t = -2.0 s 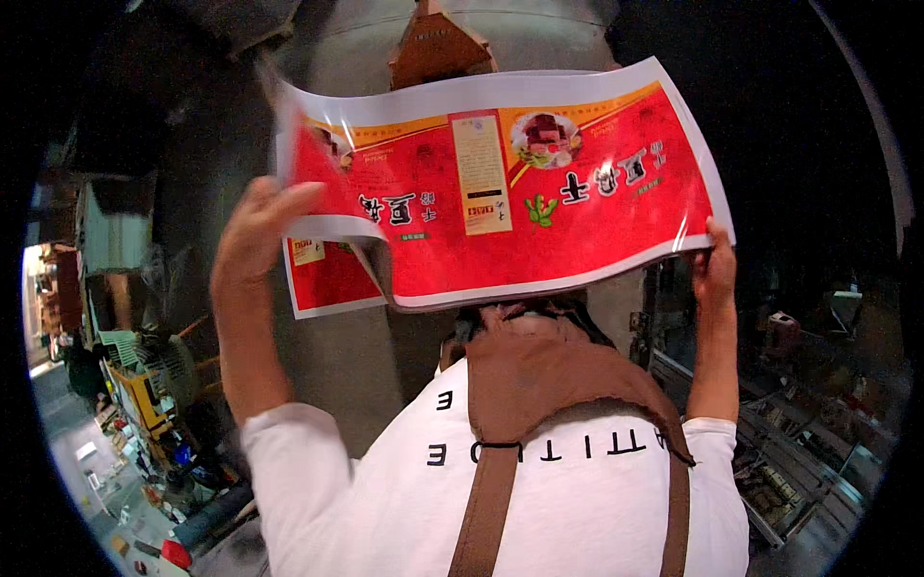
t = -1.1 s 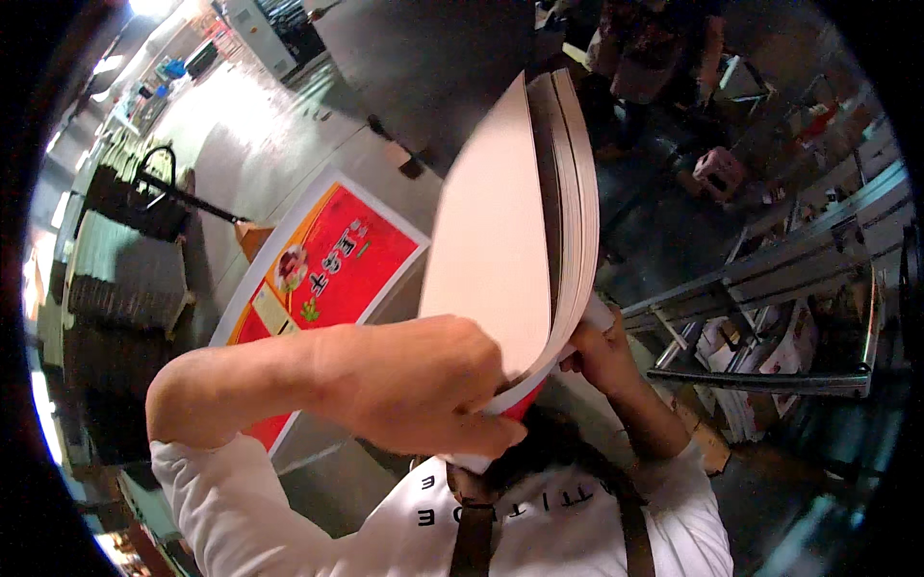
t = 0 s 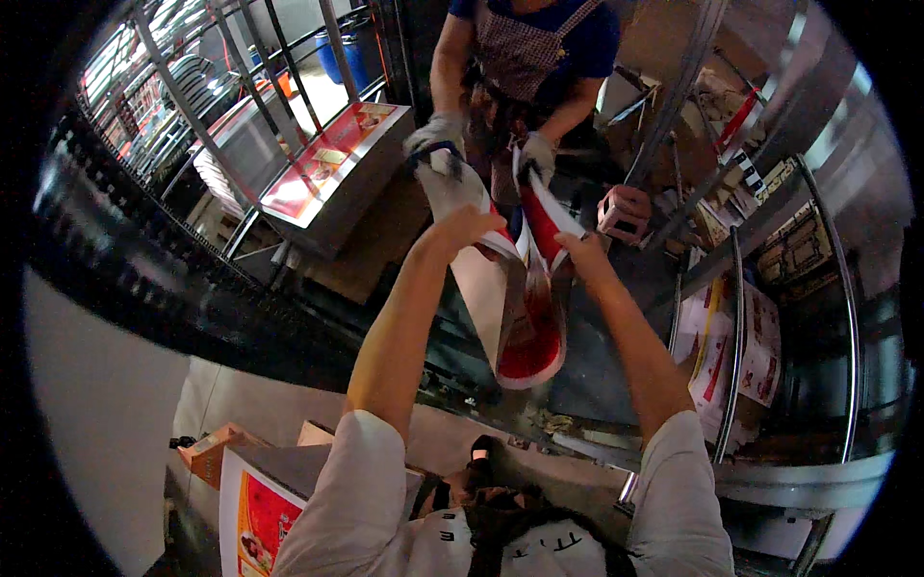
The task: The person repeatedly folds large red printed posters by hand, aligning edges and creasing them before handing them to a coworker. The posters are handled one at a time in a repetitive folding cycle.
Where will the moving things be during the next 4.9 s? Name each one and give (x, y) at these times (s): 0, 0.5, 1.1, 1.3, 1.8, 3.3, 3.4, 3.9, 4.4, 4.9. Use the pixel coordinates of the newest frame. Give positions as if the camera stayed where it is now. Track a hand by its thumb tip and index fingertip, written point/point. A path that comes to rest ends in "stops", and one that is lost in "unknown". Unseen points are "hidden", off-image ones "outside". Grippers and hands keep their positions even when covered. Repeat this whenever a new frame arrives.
bundle of red printed posters: (525, 303) (528, 248) hidden hidden hidden hidden hidden hidden hidden hidden
bundle of red printed posters: (260, 534) (260, 534) (260, 534) (260, 534) (260, 534) (288, 570) (284, 574) outside outside outside
left hand: (479, 229)/(484, 223) (459, 146)/(467, 157) (435, 554)/(433, 546) outside outside outside outside outside outside unknown
right hand: (553, 242)/(565, 232) (607, 189)/(612, 194) (437, 463)/(442, 462) (390, 505)/(394, 499) (357, 497)/(359, 488) (340, 489)/(348, 486) (337, 486)/(348, 479) (301, 545)/(320, 537) (242, 532)/(248, 531) (322, 550)/(311, 523)

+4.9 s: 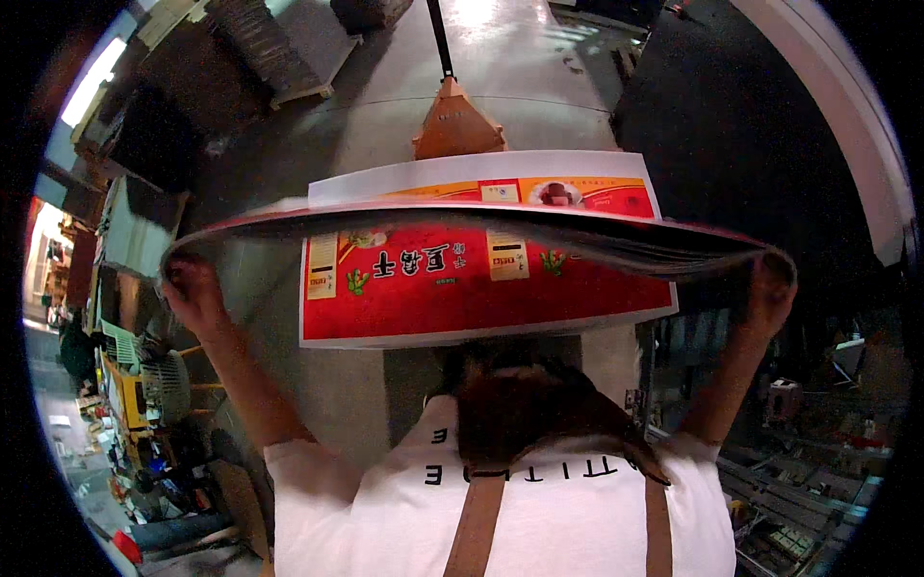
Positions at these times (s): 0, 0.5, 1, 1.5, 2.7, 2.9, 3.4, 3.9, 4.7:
bundle of red printed posters: (484, 224) (478, 322) (498, 342) (660, 418) (794, 381) (802, 369) (818, 360) (839, 302) hidden
left hand: (163, 272)/(163, 266) (210, 282)/(225, 262) (230, 150)/(251, 139) (629, 17)/(624, 17) (811, 352)/(803, 346) (819, 333)/(812, 330) (826, 317)/(820, 316) (810, 357)/(815, 352) (583, 337)/(592, 303)
right hand: (791, 274)/(787, 256) (755, 328)/(748, 312) (765, 271)/(752, 285) (800, 422)/(787, 421) (802, 389)/(791, 396) (813, 367)/(803, 373) (830, 359)/(825, 363) (814, 367)/(808, 366) (658, 296)/(659, 296)

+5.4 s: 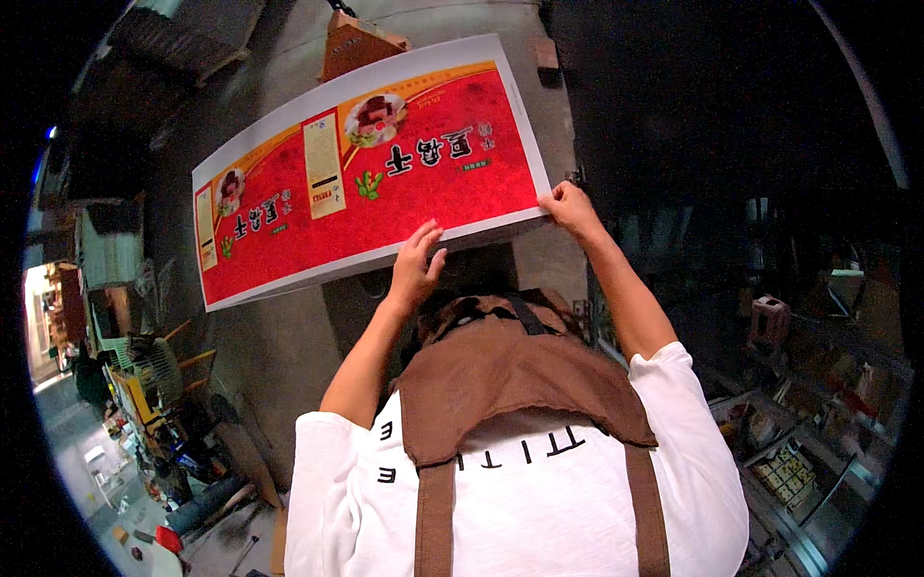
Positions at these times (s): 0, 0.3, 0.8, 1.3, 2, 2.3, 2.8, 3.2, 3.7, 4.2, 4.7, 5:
bundle of red printed posters: (332, 170) (272, 199) (214, 211) (155, 199) (142, 159) (202, 161) (190, 215) (190, 214) (224, 236) (177, 235) (199, 151) (218, 150)
left hand: (445, 254)/(442, 233) (398, 238)/(429, 223) (216, 314)/(228, 300) (199, 293)/(210, 298) (177, 241)/(192, 238) (220, 186)/(230, 196) (144, 260)/(153, 246) (129, 256)/(132, 247) (167, 222)/(176, 217) (144, 259)/(150, 244) (149, 233)/(155, 226) (150, 224)/(156, 217)
right hand: (539, 196)/(545, 203) (538, 163)/(532, 166) (564, 179)/(559, 184) (537, 139)/(547, 157) (479, 87)/(490, 113) (418, 95)/(431, 109) (562, 102)/(557, 97) (614, 118)/(587, 112) (519, 132)/(504, 130) (519, 184)/(527, 171) (526, 213)/(533, 210) (527, 224)/(531, 221)

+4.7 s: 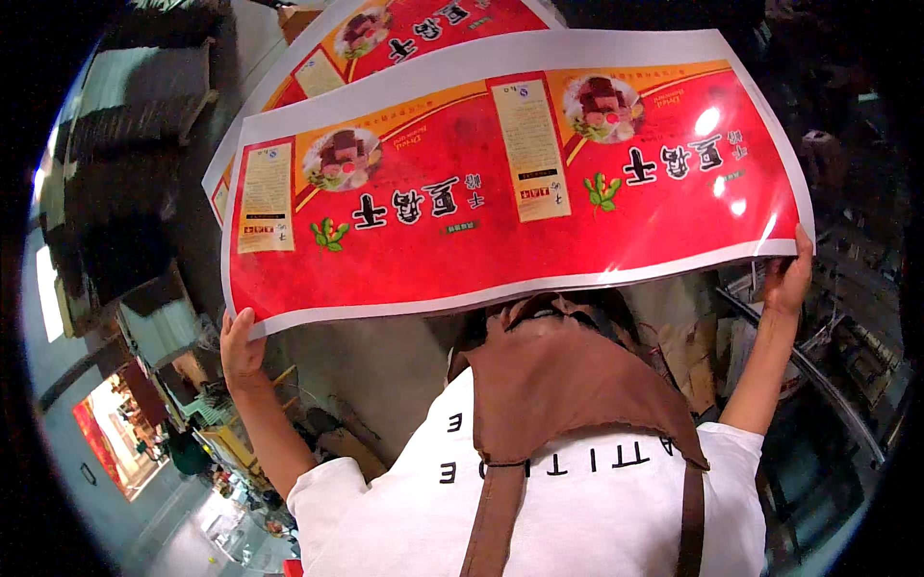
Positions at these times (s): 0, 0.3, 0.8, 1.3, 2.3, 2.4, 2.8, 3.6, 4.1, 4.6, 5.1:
bundle of red printed posters: (498, 170) (517, 163) (530, 163) (561, 110) (741, 166) (746, 150) (780, 72) hidden hidden hidden hidden
left hand: (242, 311)/(244, 294) (242, 300)/(243, 282) (240, 298)/(238, 281) (252, 186)/(259, 159) (753, 127)/(730, 123) (755, 104)/(737, 101) (784, 41)/(772, 41) (784, 29)/(784, 20) (473, 111)/(465, 84) (448, 132)/(427, 101) (448, 132)/(425, 101)
right hand: (801, 226)/(791, 215) (794, 230)/(782, 218) (792, 232)/(784, 224) (794, 235)/(782, 220) (763, 125)/(749, 128) (773, 119)/(761, 124) (794, 77)/(791, 88) (807, 73)/(801, 76) (607, 56)/(605, 60) (540, 38)/(547, 36) (544, 40)/(551, 38)

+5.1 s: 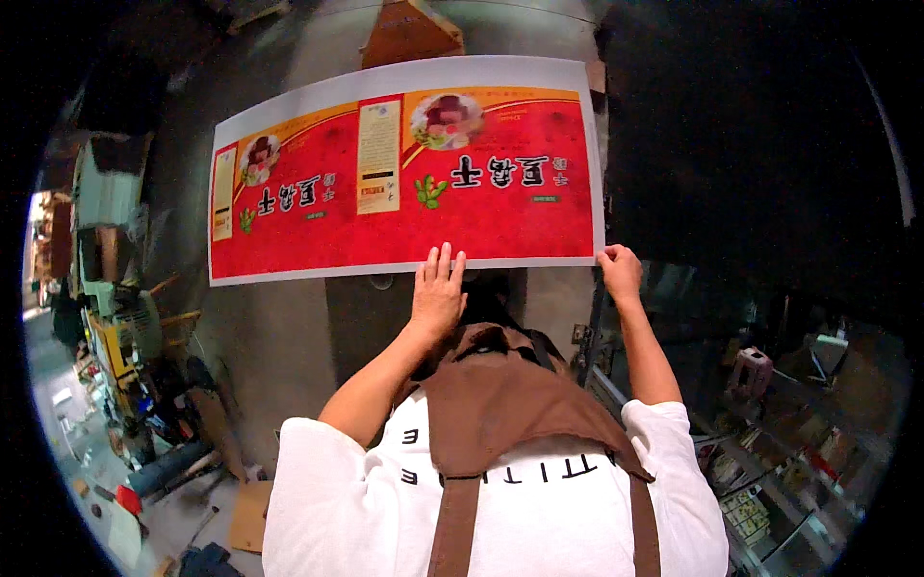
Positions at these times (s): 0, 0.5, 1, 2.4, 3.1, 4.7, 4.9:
bundle of red printed posters: (383, 166) (382, 163) (375, 167) (364, 176) (375, 177) (246, 98) (213, 49)
left hand: (461, 295)/(461, 255) (468, 295)/(464, 267) (307, 275)/(317, 258) (202, 269)/(209, 268) (260, 168)/(267, 176) unknown
right hand: (600, 254)/(606, 252) (594, 238)/(590, 244) (613, 227)/(602, 223) (609, 226)/(613, 240) (451, 129)/(461, 143) (106, 86)/(171, 82) unknown

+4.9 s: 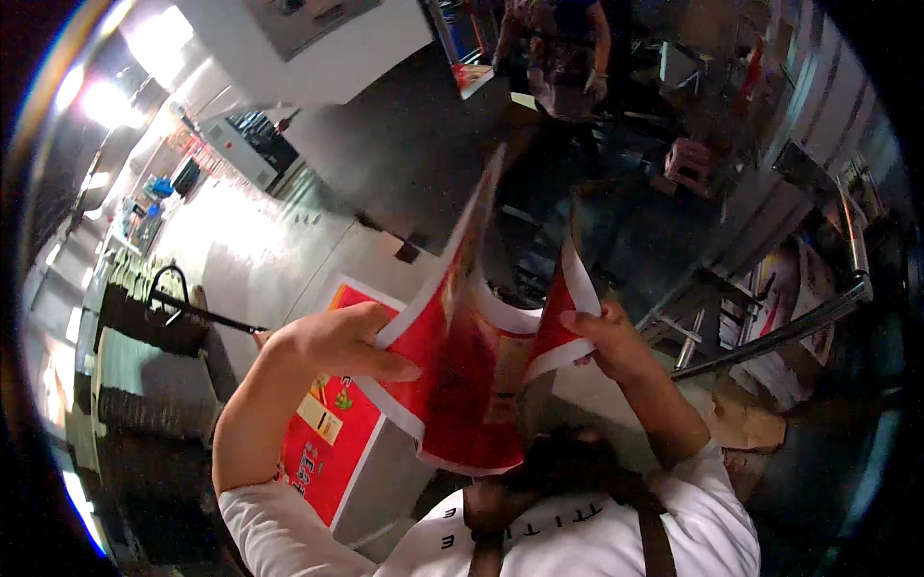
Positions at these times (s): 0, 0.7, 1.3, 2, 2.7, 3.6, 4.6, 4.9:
bundle of red printed posters: (479, 375) (583, 247) (623, 191) hidden hidden hidden hidden hidden
bundle of red printed posters: (326, 415) (326, 415) (326, 415) (326, 415) (326, 415) (326, 415) (347, 449) (347, 458)
left hand: (412, 373)/(408, 362) (550, 178)/(539, 181) (597, 134)/(587, 143) (449, 428)/(429, 407) (458, 431)/(430, 410) (455, 430)/(429, 413) (391, 488)/(393, 465) (359, 571)/(354, 558)
right hand: (566, 312)/(565, 316) (626, 197)/(633, 207) (662, 163)/(663, 168) (508, 340)/(509, 341) (470, 345)/(477, 342) (466, 350)/(473, 342) (437, 339)/(441, 346) (457, 338)/(460, 342)

